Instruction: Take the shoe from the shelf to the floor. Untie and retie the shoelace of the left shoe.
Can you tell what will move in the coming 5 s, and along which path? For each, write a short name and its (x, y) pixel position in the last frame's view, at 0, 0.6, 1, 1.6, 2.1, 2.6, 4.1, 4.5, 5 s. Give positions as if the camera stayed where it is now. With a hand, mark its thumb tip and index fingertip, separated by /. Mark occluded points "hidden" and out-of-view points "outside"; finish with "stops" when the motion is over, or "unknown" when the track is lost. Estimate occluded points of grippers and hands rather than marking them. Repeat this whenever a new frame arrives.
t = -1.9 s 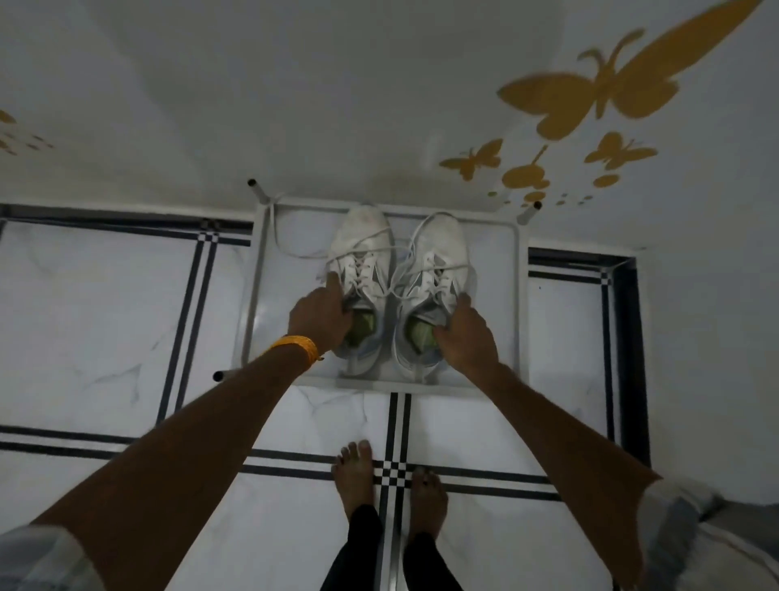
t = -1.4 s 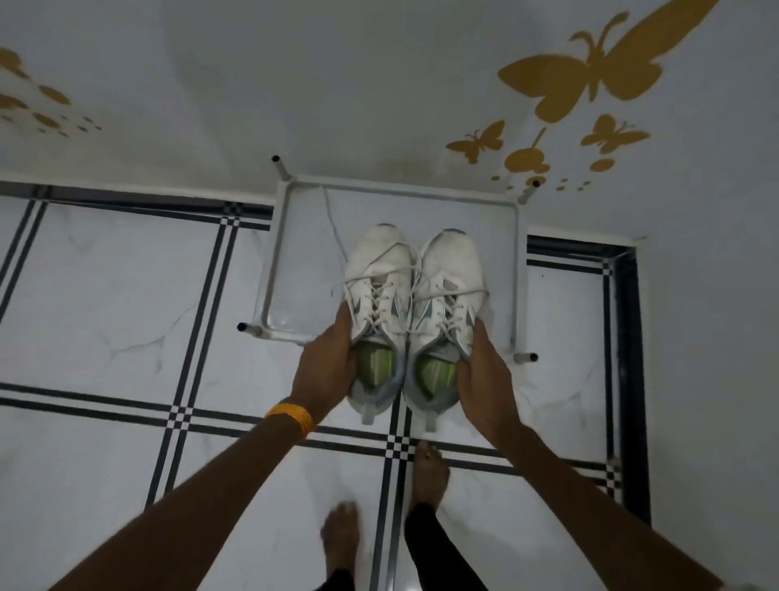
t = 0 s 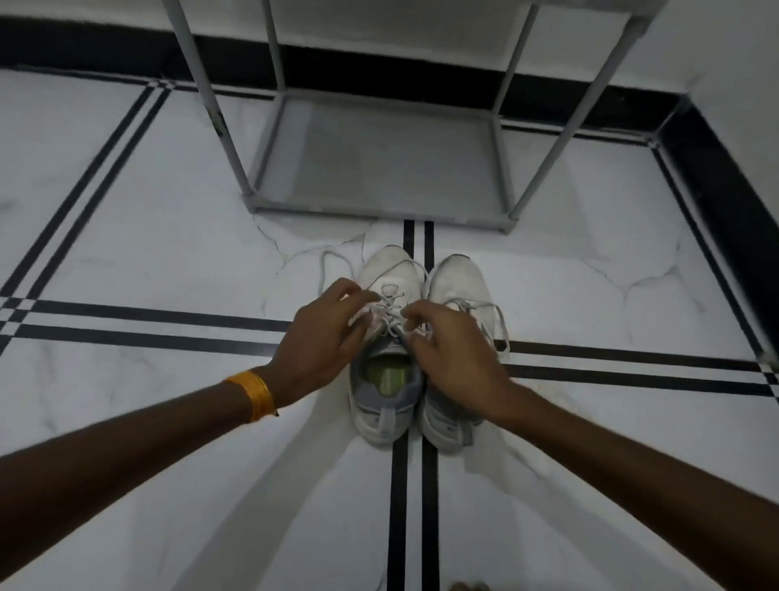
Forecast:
white sneaker with grey collar and green insole: (388, 342) (388, 349) (386, 351) (387, 353) (389, 364) (392, 365) (389, 368) (388, 360) (387, 349)
left hand: (371, 315)/(376, 298) (382, 330)/(361, 351) (374, 315)/(363, 340) (387, 341)/(362, 347) (369, 257)/(338, 289) (437, 223)/(399, 245) (409, 220)/(401, 238) (355, 232)/(349, 224) (346, 322)/(345, 307)
right hand: (412, 330)/(405, 312) (407, 339)/(411, 346) (432, 334)/(420, 343) (400, 343)/(423, 344) (443, 284)/(483, 290) (452, 170)/(452, 137) (402, 220)/(410, 219) (477, 217)/(467, 226) (491, 310)/(492, 306)

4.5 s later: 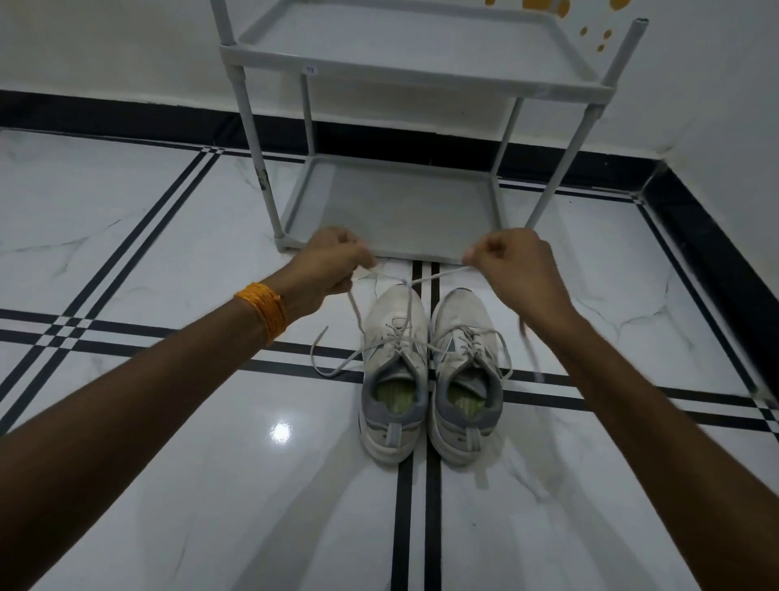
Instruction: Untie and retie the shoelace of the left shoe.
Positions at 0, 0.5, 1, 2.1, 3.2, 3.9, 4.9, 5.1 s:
left hand: (371, 262)/(367, 256) (360, 343)/(359, 331) (384, 360)/(379, 346) (370, 363)/(368, 365) (390, 330)/(392, 326) (400, 331)/(374, 314) (391, 345)/(392, 336) (388, 340)/(389, 341)
right hand: (469, 251)/(461, 258) (488, 336)/(489, 334) (434, 349)/(433, 355) (390, 346)/(385, 335) (393, 349)/(390, 327) (391, 352)/(388, 326) (401, 344)/(400, 341) (405, 341)/(401, 344)

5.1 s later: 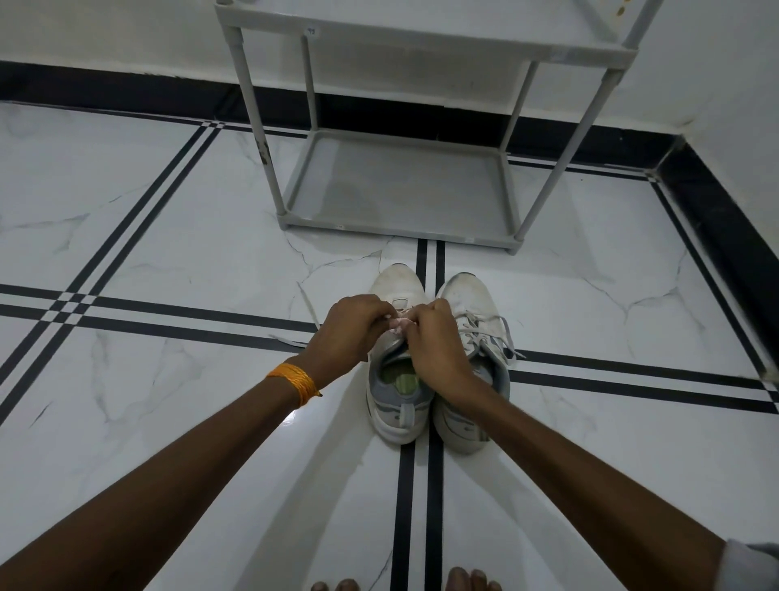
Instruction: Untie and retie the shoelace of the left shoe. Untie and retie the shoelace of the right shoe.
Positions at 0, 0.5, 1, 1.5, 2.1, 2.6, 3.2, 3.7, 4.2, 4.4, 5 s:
white sneaker with grey collar and green insole: (397, 352) (393, 353) (390, 352) (392, 353) (396, 351) (390, 351) (386, 352) (385, 351) (385, 356) (377, 356) (361, 347)
left hand: (392, 318)/(393, 319) (393, 313)/(390, 335) (371, 305)/(367, 321) (369, 326)/(364, 314) (330, 342)/(333, 336) (332, 336)/(328, 335) (350, 317)/(363, 281) (355, 350)/(359, 341) (344, 352)/(351, 346) (347, 342)/(348, 339) (453, 353)/(461, 347)
right hand: (409, 319)/(405, 322) (395, 328)/(399, 306) (421, 327)/(427, 330) (427, 331)/(438, 341) (441, 338)/(440, 329) (452, 351)/(444, 334) (417, 330)/(419, 302) (428, 355)/(417, 345) (428, 358)/(422, 350) (416, 353)/(409, 353) (486, 364)/(489, 356)

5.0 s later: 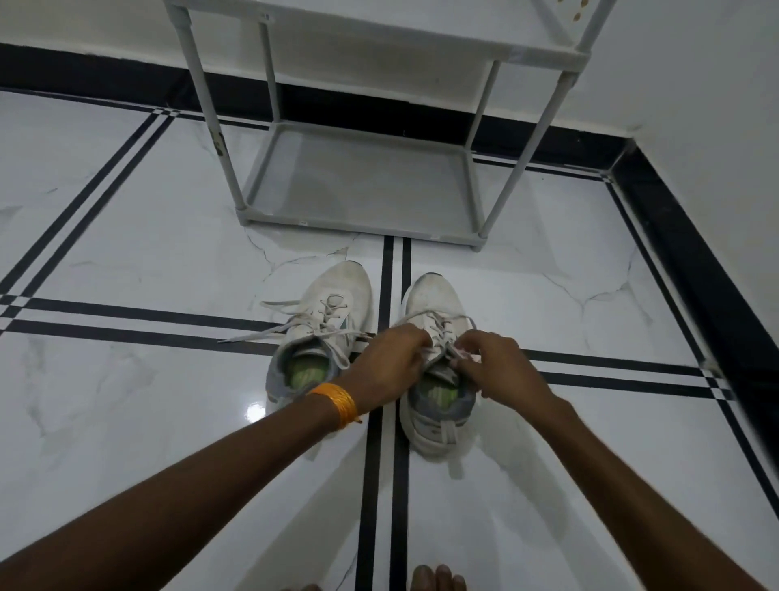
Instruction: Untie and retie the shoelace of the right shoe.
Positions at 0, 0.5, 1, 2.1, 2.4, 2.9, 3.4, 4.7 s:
white sneaker with grey collar and green insole: (437, 362) (424, 351) (405, 350) (405, 360) stops
left hand: (420, 351)/(428, 344) (404, 332)/(400, 342) (396, 328)/(385, 342) (428, 299)/(391, 305) (469, 317)/(448, 307) (430, 244)/(422, 264) (416, 276)/(423, 244) (364, 263)/(364, 261)
right hand: (453, 361)/(455, 352) (443, 339)/(455, 354) (436, 340)/(433, 341) (440, 258)/(480, 295) (415, 206)/(450, 234) (423, 268)/(422, 261) (461, 143)/(452, 161) (487, 258)/(486, 289)

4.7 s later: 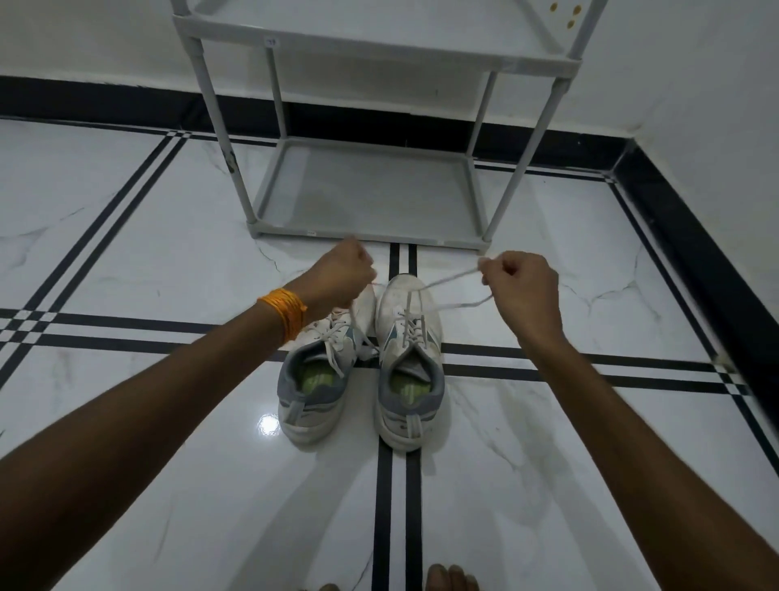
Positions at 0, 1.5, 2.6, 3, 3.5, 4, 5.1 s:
left hand: (369, 268)/(369, 266) (377, 349)/(377, 343) (406, 304)/(403, 327) (412, 310)/(416, 312) (417, 323)/(396, 307) (416, 322)/(391, 307) (404, 322)/(404, 327)
right hand: (487, 259)/(488, 289) (462, 359)/(456, 361) (417, 333)/(410, 316) (415, 321)/(408, 313) (414, 332)/(405, 317) (414, 337)/(403, 317) (420, 327)/(412, 339)

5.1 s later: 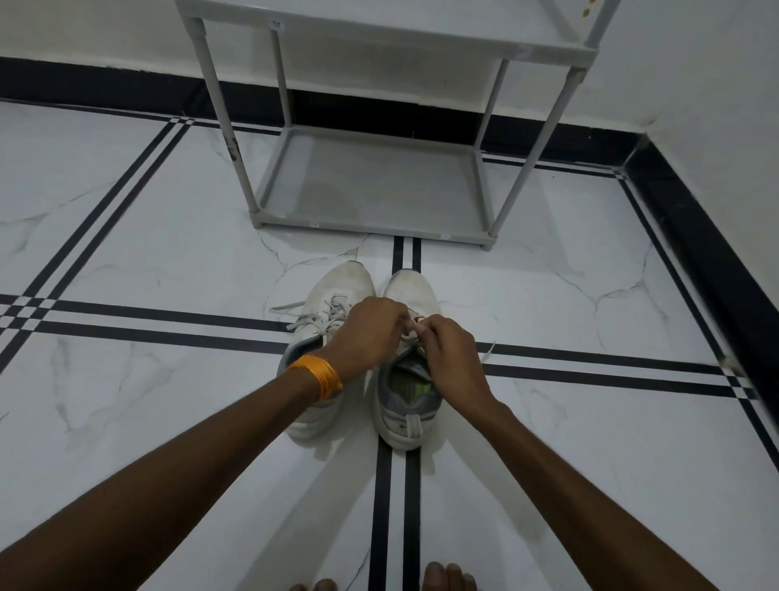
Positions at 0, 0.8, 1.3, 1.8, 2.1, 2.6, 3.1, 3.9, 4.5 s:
left hand: (407, 317)/(406, 323) (390, 317)/(390, 321) (379, 336)/(379, 338) (365, 330)/(370, 304) (348, 325)/(349, 324) (346, 329)/(348, 328) (400, 352)/(415, 332) (369, 354)/(374, 354) (399, 362)/(403, 349)
right hand: (422, 324)/(414, 335) (441, 329)/(446, 337) (464, 351)/(463, 363) (461, 359)/(464, 358) (469, 367)/(468, 364) (481, 372)/(471, 361) (422, 365)/(422, 354) (440, 352)/(438, 356) (430, 358)/(435, 355)

